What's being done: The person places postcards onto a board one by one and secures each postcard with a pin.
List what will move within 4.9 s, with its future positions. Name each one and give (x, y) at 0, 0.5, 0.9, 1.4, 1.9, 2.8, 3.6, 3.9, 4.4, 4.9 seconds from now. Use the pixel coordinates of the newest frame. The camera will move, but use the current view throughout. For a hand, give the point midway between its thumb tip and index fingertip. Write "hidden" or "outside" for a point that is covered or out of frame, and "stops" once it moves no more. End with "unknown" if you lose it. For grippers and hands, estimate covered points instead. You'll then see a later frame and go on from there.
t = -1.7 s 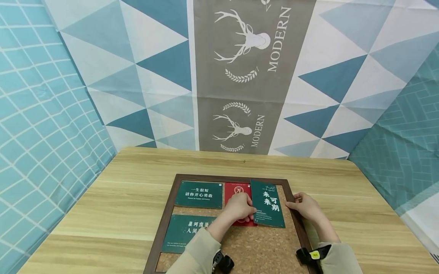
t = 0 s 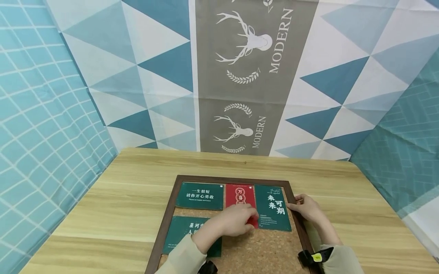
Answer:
left hand: (253, 226) (254, 237) stops
right hand: (290, 204) (290, 195) (281, 177) (265, 165) (253, 163) (240, 165) (246, 168) (247, 169) (254, 167) (256, 166)

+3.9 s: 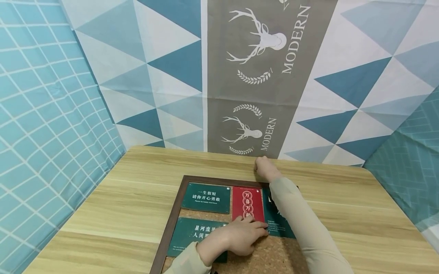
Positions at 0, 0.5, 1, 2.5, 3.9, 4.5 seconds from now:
right hand: (255, 172) (262, 170) (265, 169) (281, 185) (285, 195) (285, 194)

